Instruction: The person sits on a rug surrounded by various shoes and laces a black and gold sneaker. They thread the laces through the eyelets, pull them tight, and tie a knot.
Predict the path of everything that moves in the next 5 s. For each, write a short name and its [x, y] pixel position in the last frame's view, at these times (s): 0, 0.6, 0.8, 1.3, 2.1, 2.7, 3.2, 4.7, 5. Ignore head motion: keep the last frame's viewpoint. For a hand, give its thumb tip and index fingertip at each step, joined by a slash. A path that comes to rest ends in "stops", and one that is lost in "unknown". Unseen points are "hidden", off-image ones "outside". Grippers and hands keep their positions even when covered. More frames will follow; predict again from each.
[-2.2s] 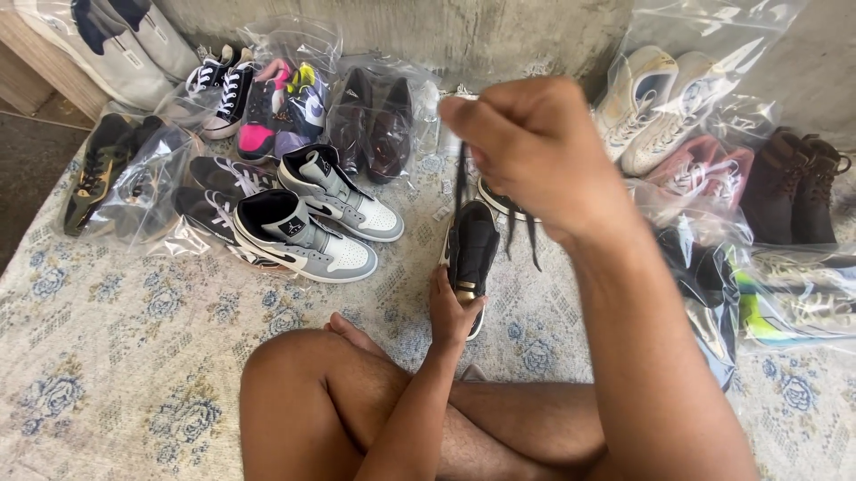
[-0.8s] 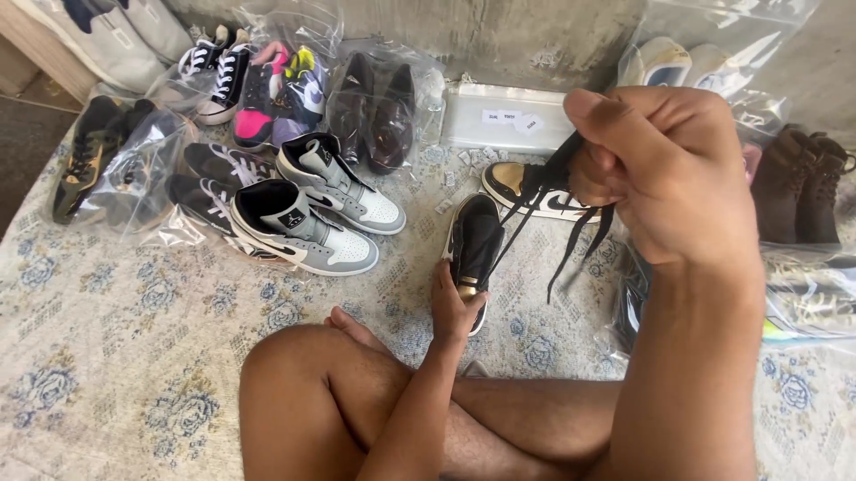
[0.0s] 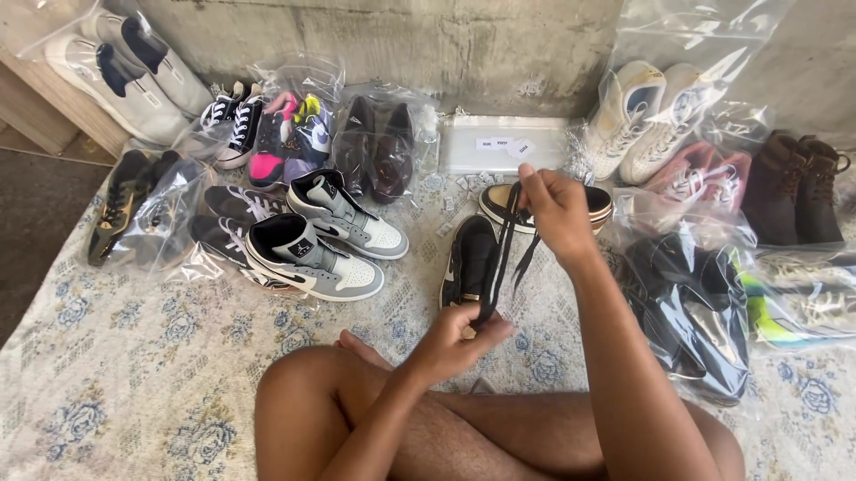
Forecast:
black shoelace: [503, 254] [495, 264] [491, 284] [470, 255] [470, 274] [476, 271] [475, 270] [484, 246] [512, 253]
left hand: [505, 331]/[502, 338] [496, 214]/[498, 235] [490, 234]/[495, 251] [483, 199]/[495, 218] [487, 245]/[489, 262] [486, 250]/[490, 264] [486, 247]/[487, 258] [476, 221]/[505, 243] [512, 300]/[499, 316]
right hand: [531, 166]/[522, 204] [509, 251]/[505, 239] [488, 290]/[494, 254] [442, 292]/[447, 286] [471, 280]/[463, 308] [492, 260]/[471, 276] [482, 264]/[466, 277] [500, 232]/[466, 252] [554, 175]/[541, 185]

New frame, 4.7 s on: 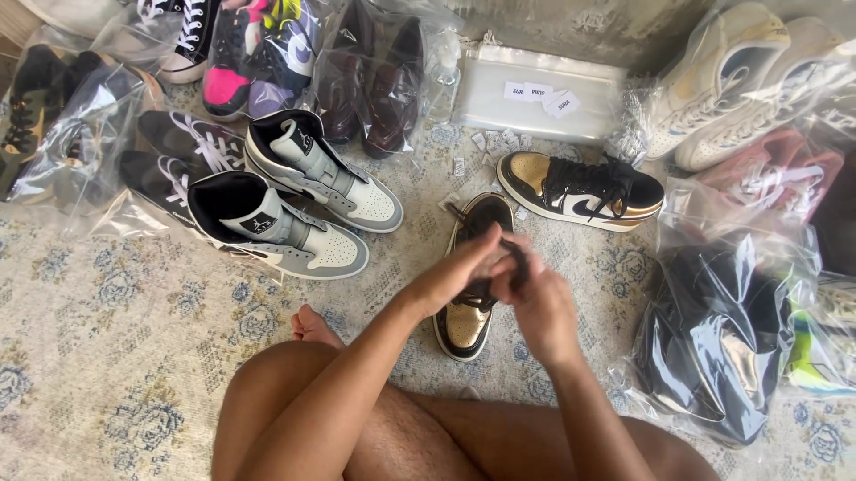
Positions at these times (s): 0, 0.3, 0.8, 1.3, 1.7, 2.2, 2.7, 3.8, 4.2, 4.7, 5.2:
black shoelace: [511, 261] [547, 275] [577, 271] [527, 334] [483, 304] [493, 302] [496, 314] [499, 314] [499, 316] [505, 321] [508, 322]
left hand: [504, 229]/[536, 249] [538, 333]/[515, 339] [500, 375]/[480, 382] [492, 319]/[522, 270] [486, 269]/[514, 281] [481, 261]/[501, 267] [503, 263]/[520, 250] [499, 280]/[509, 235] [507, 274]/[510, 250] [513, 281]/[517, 259] [517, 294]/[523, 276]
right hand: [537, 249]/[486, 266] [631, 179]/[609, 194] [723, 62]/[697, 115] [577, 208]/[544, 250] [482, 306]/[471, 325] [492, 316]/[486, 338] [504, 283]/[494, 273] [517, 282]/[518, 260] [519, 280]/[506, 269] [513, 281]/[502, 294] [516, 288]/[506, 297]

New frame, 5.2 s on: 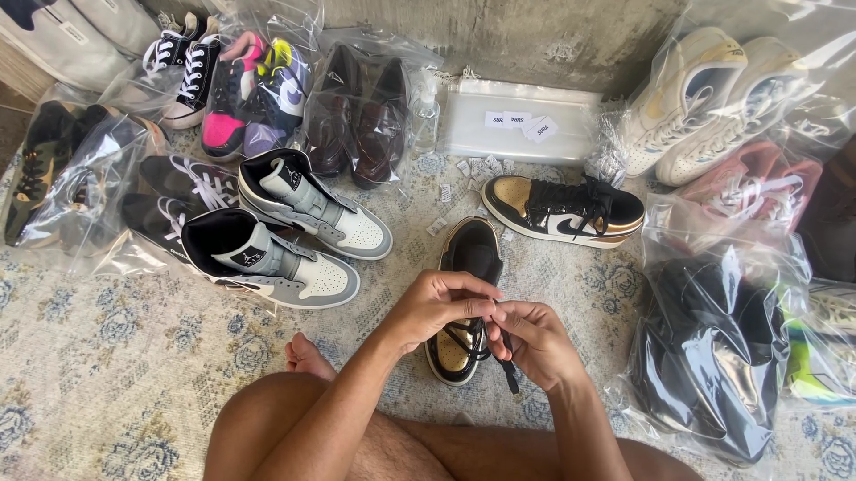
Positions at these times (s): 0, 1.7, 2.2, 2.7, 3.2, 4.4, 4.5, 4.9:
black shoelace: [490, 342] hidden [575, 208] [619, 286] [530, 241] [489, 298] [487, 290] [500, 288]
left hand: [494, 313]/[501, 295] [436, 330]/[453, 304] [473, 436]/[500, 393] outside/[517, 461] [479, 439]/[490, 397] [521, 358]/[530, 366] [533, 345]/[541, 358] [549, 258]/[542, 277]

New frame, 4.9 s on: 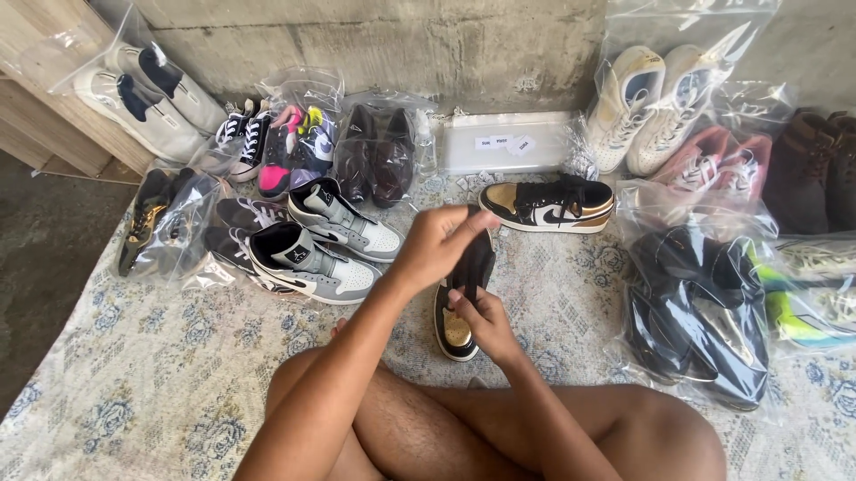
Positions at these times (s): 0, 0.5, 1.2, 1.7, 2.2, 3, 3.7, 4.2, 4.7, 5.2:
black shoelace: [473, 261] [468, 271] [469, 284] [499, 283] [483, 297] [521, 293] [536, 303] [532, 310] [500, 301] [507, 297]
left hand: [490, 217]/[493, 238] [478, 226]/[478, 222] [480, 334]/[439, 307] [477, 335]/[438, 308] [480, 327]/[447, 299] [508, 281]/[501, 291] [450, 314]/[443, 296] [450, 317]/[444, 319] [431, 288]/[438, 289] [399, 256]/[406, 253]
right hand: [455, 295]/[451, 307] [472, 279]/[463, 308] [467, 272]/[463, 298] [513, 278]/[509, 297] [474, 283]/[477, 302] [522, 323]/[538, 291] [486, 306]/[487, 310] [479, 327]/[481, 326] [505, 311]/[502, 306] [554, 264]/[545, 275]

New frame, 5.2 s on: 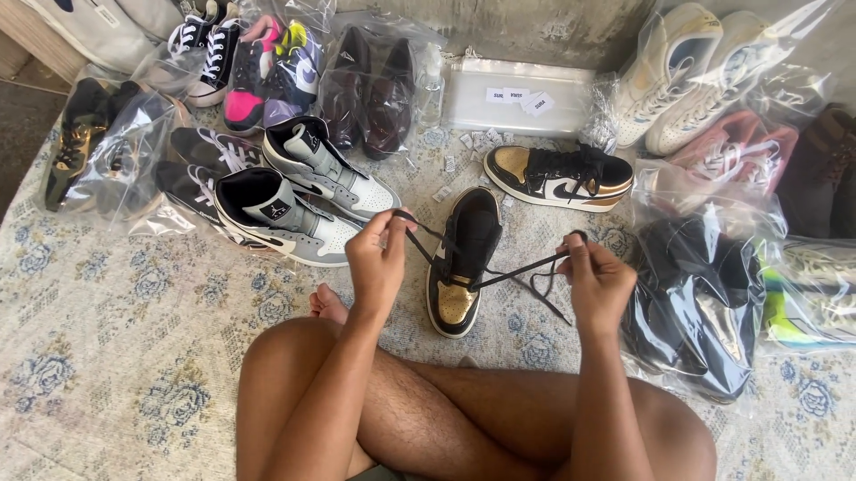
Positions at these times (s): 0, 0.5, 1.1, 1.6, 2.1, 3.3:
black shoelace: [522, 270] [541, 261] [556, 262] [523, 307] [501, 287] [497, 289]
left hand: [403, 216]/[411, 212] [335, 130]/[348, 125] outside [394, 247]/[405, 215] [445, 277]/[440, 276] [440, 285]/[435, 287]
right hand: [578, 237]/[565, 248] [676, 189]/[662, 191] outside/[841, 96] [578, 271]/[582, 242] [482, 287]/[481, 288] [485, 292]/[487, 292]

